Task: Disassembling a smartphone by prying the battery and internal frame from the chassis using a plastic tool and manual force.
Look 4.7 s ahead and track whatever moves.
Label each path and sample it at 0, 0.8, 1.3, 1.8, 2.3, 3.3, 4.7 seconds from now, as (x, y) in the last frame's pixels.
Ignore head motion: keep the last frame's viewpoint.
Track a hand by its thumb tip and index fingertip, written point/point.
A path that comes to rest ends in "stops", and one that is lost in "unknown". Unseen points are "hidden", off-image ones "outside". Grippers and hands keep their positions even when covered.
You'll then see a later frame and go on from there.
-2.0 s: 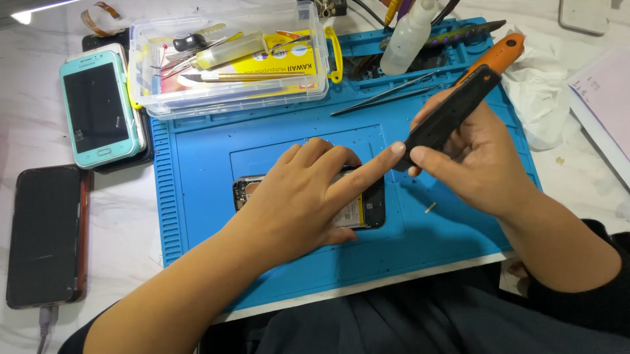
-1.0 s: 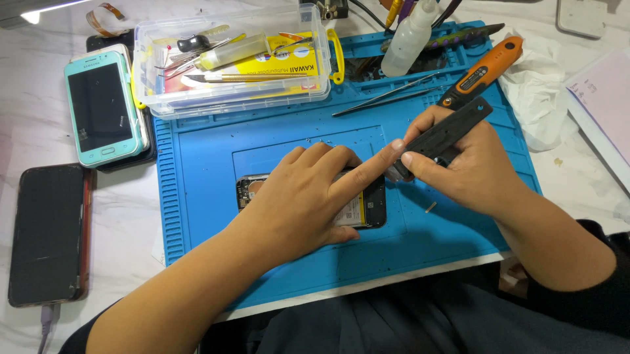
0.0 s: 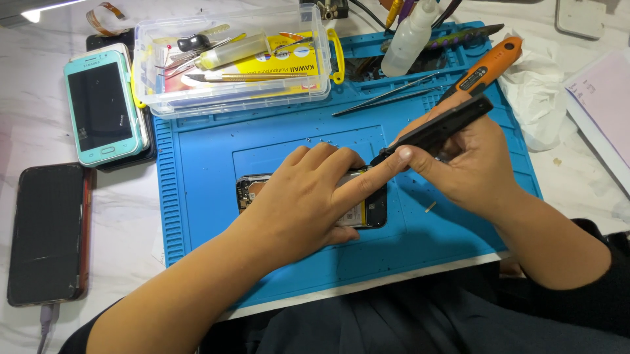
black pry tool with flat blade: (435, 129) (439, 144) (430, 131) (430, 133) (437, 130) (446, 173) (457, 120)
small black speaker cover module: (377, 203) (375, 202) (377, 211) (379, 216) (379, 215) (378, 211) (371, 192)
left hand: (350, 239)/(403, 157) (349, 243)/(392, 153) (348, 231)/(407, 170) (349, 237)/(412, 178) (349, 237)/(409, 175) (351, 237)/(406, 168) (351, 240)/(382, 137)
right hand: (399, 149)/(409, 132) (394, 159)/(428, 153) (400, 150)/(432, 142) (404, 152)/(432, 146) (409, 149)/(414, 134) (407, 183)/(403, 173) (431, 124)/(413, 123)

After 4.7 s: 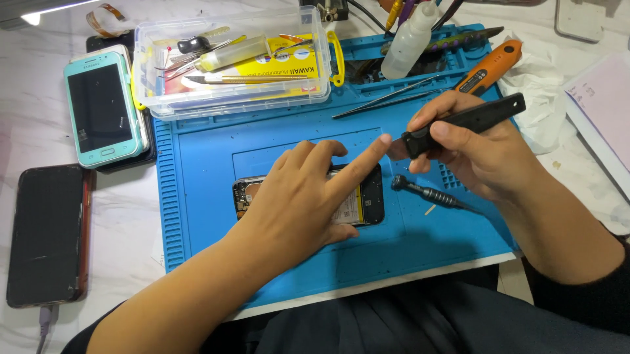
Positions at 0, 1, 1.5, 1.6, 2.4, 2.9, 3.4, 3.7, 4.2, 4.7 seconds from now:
black pry tool with flat blade: (459, 124) (425, 165) (418, 169) (419, 170) (362, 239) (349, 265) (411, 223) (476, 183) (482, 185) (473, 197)
opened smartphone with exposed battery: (309, 200) (317, 202) (316, 206) (316, 206) (316, 206) (317, 207) (317, 207) (321, 205) (328, 208) (326, 208)
small black speaker cover module: (372, 195) (372, 182) (370, 181) (369, 182) (363, 171) (367, 178) (371, 185) (378, 185) (391, 193) (388, 193)
left hand: (352, 243)/(384, 141) (355, 239)/(334, 173) (361, 242)/(332, 180) (360, 241)/(332, 179) (351, 228)/(329, 187) (342, 233)/(328, 187) (357, 246)/(328, 183) (354, 242)/(337, 174) (357, 248)/(357, 173) (355, 243)/(356, 174)
right hand: (433, 128)/(414, 127) (384, 186)/(387, 178) (382, 183)/(382, 181) (382, 185)/(382, 182) (371, 204)/(369, 221) (354, 212)/(356, 230) (384, 198)/(382, 191) (429, 183)/(435, 167) (436, 192)/(432, 184) (425, 197)/(425, 192)

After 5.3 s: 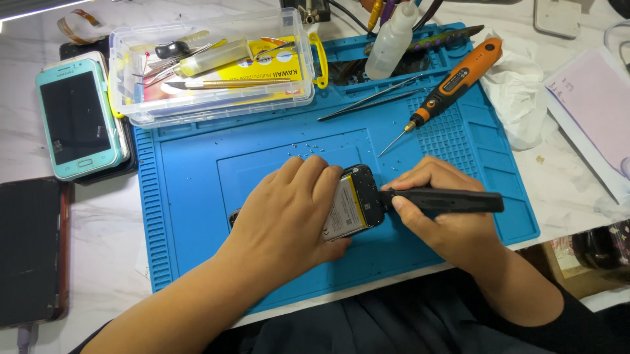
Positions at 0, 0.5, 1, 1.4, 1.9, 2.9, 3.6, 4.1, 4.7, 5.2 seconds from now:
black pry tool with flat blade: (443, 201) (450, 229) (431, 216) (424, 220) (422, 222) (346, 276) (430, 227) (424, 237) (384, 255) (354, 274)
opened smartphone with exposed battery: (309, 213) (308, 209) (305, 211) (305, 213) (304, 216) (297, 222) (305, 219) stops
small black speaker cover module: (368, 196) (363, 191) (365, 190) (364, 190) (364, 191) (354, 194) (363, 196) (362, 194) (356, 198) (355, 210)
left hand: (345, 250)/(335, 181) (350, 248)/(328, 177) (342, 248)/(326, 187) (341, 247)/(337, 173) (340, 245)/(336, 175) (322, 203)/(328, 181) (343, 251)/(334, 179) (342, 249)/(336, 179) (325, 218)/(330, 188) (346, 248)/(326, 195)
right hand: (395, 197)/(393, 193) (414, 215)/(403, 212) (386, 218)/(389, 202) (379, 216)/(388, 202) (373, 216)/(383, 206) (358, 223)/(358, 254) (384, 223)/(389, 215) (379, 222)/(386, 218) (357, 228)/(371, 242) (363, 225)/(367, 254)

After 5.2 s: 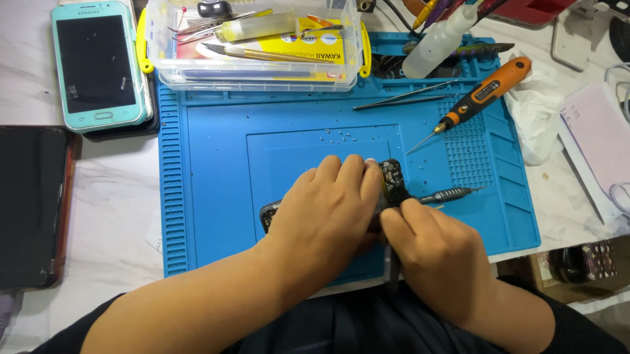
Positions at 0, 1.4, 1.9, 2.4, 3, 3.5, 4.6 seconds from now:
black pry tool with flat blade: (391, 261) (488, 151) stops
opened smartphone with exposed battery: (335, 206) (335, 196) (392, 213) (389, 214) (362, 202) stops
small black speaker cover module: (396, 198) (475, 194) (496, 173) (493, 167) (467, 162) (472, 159) (475, 153)
left hand: (375, 236)/(367, 180) (367, 240)/(378, 165) (398, 260)/(440, 196) (393, 262)/(433, 195) (375, 249)/(415, 187) (363, 253)/(409, 186) (375, 246)/(426, 181)
right hand: (403, 213)/(404, 242) (441, 203)/(458, 201) (473, 172)/(492, 158) (468, 167)/(476, 163) (462, 173)/(463, 163) (437, 200)/(433, 188) (422, 205)/(426, 182)

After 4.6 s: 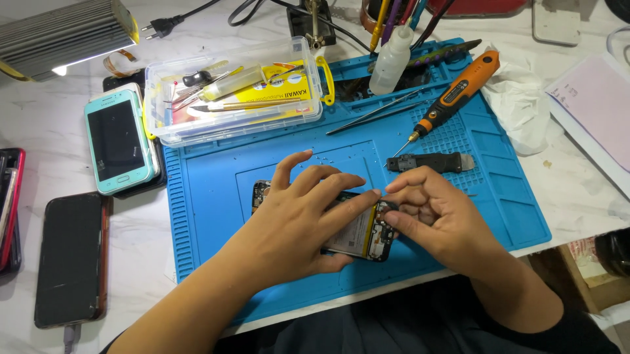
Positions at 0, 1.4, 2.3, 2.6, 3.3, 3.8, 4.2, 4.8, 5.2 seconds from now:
opened smartphone with exposed battery: (325, 221) (370, 151) (355, 172) (364, 174) (489, 138) (511, 153) (517, 159) (495, 183) (480, 181)
left hand: (347, 261)/(375, 197) (349, 198)/(353, 162) (340, 209)/(342, 173) (344, 215)/(355, 178) (386, 226)/(366, 176) (389, 220)/(384, 204) (388, 237)/(390, 210) (380, 266)/(396, 227) (366, 269)/(386, 228)
right hand: (388, 218)/(389, 195) (445, 197)/(464, 184) (446, 221)/(442, 203) (450, 231)/(421, 190) (444, 207)/(493, 135) (451, 214)/(503, 155) (447, 213)/(508, 154) (418, 214)/(456, 165) (409, 215)/(451, 162)

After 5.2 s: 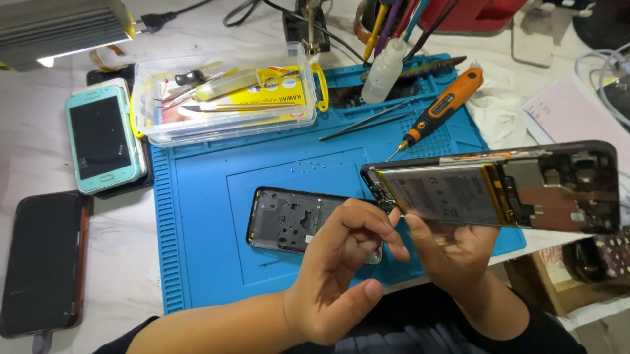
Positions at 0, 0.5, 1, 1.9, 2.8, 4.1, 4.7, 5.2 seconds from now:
opened smartphone with exposed battery: (477, 189) (452, 72) (434, 91) (442, 124) (416, 143) (401, 111) (397, 117) (356, 140)
left hand: (372, 278)/(390, 235) (344, 254)/(342, 215) (332, 222)/(326, 188) (352, 255)/(353, 218) (358, 244)/(361, 206) (354, 200)/(334, 154) (361, 208)/(333, 142) (360, 202)/(321, 127)
right hand: (406, 220)/(450, 169) (406, 147)/(432, 100) (399, 160)/(430, 104) (394, 181)/(400, 161) (382, 190)/(383, 173) (385, 176)/(399, 121) (382, 185)/(389, 128) (376, 182)/(360, 131)

